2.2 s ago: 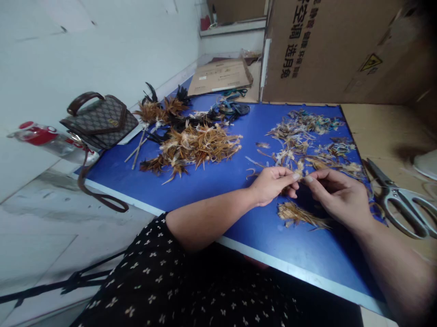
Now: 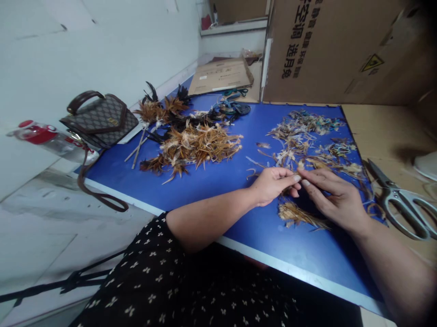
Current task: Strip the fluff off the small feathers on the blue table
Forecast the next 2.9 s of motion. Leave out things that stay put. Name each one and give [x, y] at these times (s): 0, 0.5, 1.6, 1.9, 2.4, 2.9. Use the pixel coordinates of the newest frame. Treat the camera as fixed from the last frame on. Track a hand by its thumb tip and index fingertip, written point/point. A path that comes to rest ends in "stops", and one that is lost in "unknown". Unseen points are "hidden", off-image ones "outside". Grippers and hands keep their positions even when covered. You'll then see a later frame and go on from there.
small bunch of brown feathers: [296, 183] [296, 184] [296, 185] [298, 183] [301, 180] [296, 173]
left hand: [309, 175]/[298, 183] [309, 177]/[297, 184] [309, 180]/[299, 186] [307, 179]/[302, 183] [308, 178]/[311, 178] [299, 163]/[299, 167]
right hand: [305, 184]/[296, 170] [304, 185]/[294, 171] [304, 186]/[295, 174] [305, 184]/[298, 169] [299, 185]/[297, 192] [308, 181]/[306, 188]

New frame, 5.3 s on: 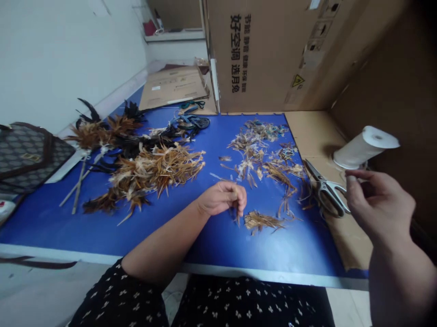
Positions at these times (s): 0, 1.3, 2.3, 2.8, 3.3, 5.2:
small bunch of brown feathers: [236, 207] [246, 219] [248, 222] [230, 170] [232, 178] [240, 186]
left hand: [238, 195]/[238, 200] [252, 213]/[254, 215] [259, 215]/[260, 218] [225, 162]/[226, 164] [229, 165]/[229, 167] [245, 180]/[247, 181]

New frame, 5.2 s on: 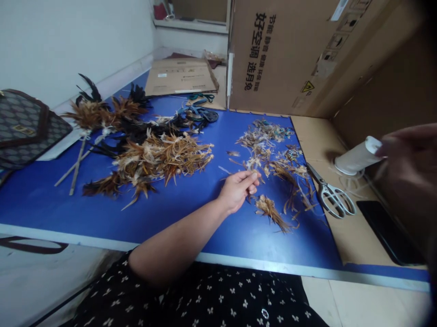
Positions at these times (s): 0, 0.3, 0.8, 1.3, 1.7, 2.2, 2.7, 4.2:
small bunch of brown feathers: [253, 180] [255, 182] [255, 182] [256, 183] [257, 183] [256, 185] [255, 180] [260, 191]
left hand: [261, 174]/[259, 176] [263, 176]/[261, 179] [263, 177]/[261, 179] [264, 177]/[262, 181] [264, 179]/[262, 182] [265, 180]/[263, 184] [260, 174]/[260, 178] [268, 188]/[261, 194]

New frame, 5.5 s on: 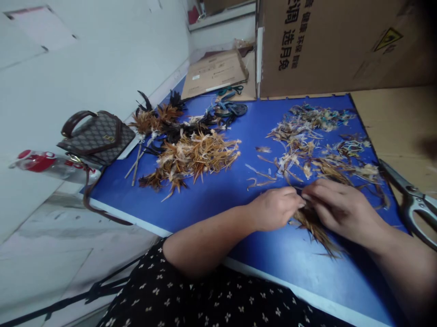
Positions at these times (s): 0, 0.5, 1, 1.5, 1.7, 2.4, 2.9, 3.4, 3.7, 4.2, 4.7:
small bunch of brown feathers: [300, 202] [293, 199] [295, 191] [290, 188] [290, 189] [295, 189] [297, 187] [299, 188] [299, 197] [302, 201] [296, 204]
left hand: [299, 204]/[303, 208] [294, 197]/[294, 204] [299, 188]/[295, 193] [295, 183]/[291, 182] [297, 185]/[293, 184] [298, 186]/[300, 186] [301, 187]/[299, 189] [299, 186]/[299, 186] [304, 191]/[303, 192] [306, 197]/[305, 198] [308, 199]/[296, 191]
right hand: [309, 198]/[303, 202] [301, 203]/[297, 207] [301, 201]/[299, 206] [300, 201]/[296, 192] [297, 201]/[293, 196] [299, 202]/[295, 197] [303, 189]/[301, 185] [302, 190]/[303, 187] [307, 190]/[303, 192] [307, 191]/[303, 196] [307, 196]/[310, 199]

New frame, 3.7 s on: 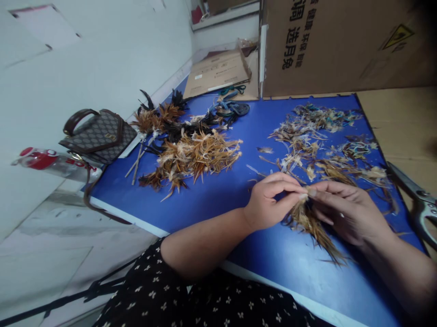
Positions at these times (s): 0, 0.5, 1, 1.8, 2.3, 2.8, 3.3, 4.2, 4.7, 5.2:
small bunch of brown feathers: [302, 200] [306, 204] [299, 208] [301, 210] [303, 207] [300, 209] [301, 202] [296, 198] [292, 196] [294, 204]
left hand: [308, 194]/[307, 195] [310, 200]/[308, 202] [311, 203]/[298, 194] [317, 208]/[306, 201] [313, 205]/[301, 197] [306, 203]/[296, 201] [302, 198]/[297, 199] [302, 196]/[298, 201] [292, 191]/[285, 192] [297, 197]/[288, 198]
right hand: [311, 193]/[307, 195] [311, 194]/[307, 199] [311, 199]/[313, 202] [317, 191]/[308, 183] [307, 197]/[308, 202] [306, 195]/[300, 190] [303, 195]/[305, 196] [304, 197]/[297, 195] [312, 193]/[311, 192] [306, 196]/[307, 196]

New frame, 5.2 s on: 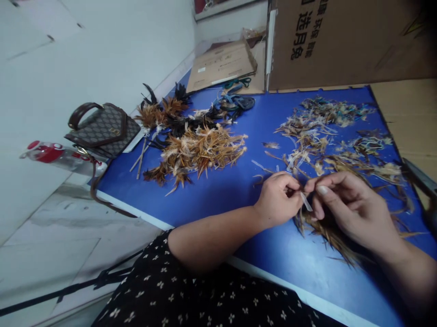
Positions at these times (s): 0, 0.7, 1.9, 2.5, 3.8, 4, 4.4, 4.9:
small bunch of brown feathers: [302, 201] [291, 205] [292, 208] [299, 201] [300, 213] [301, 212] [301, 209] [300, 207]
left hand: [305, 194]/[296, 194] [310, 178]/[303, 187] [315, 187]/[298, 187] [322, 193]/[307, 192] [309, 203]/[308, 199] [311, 201]/[308, 198] [312, 195]/[304, 192] [310, 190]/[301, 188]
right hand: [316, 192]/[317, 193] [320, 205]/[309, 204] [311, 200]/[313, 206] [329, 188]/[330, 192] [315, 201]/[306, 202] [314, 202]/[304, 188] [320, 197]/[311, 186] [312, 200]/[306, 197]

